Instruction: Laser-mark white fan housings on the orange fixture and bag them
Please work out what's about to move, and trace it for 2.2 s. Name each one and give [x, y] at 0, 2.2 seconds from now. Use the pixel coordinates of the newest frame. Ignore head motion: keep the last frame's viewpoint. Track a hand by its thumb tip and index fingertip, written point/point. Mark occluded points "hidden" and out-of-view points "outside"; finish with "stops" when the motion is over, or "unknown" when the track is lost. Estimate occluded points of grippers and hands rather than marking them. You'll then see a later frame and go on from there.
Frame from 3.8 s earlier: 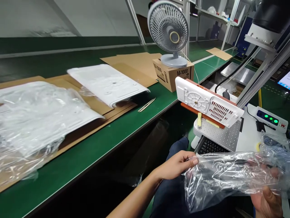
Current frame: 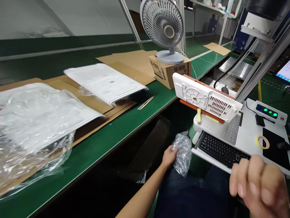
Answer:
clear plastic bag: [182, 154] [221, 151]
left hand: [178, 147]/[177, 147] [222, 209]/[228, 161]

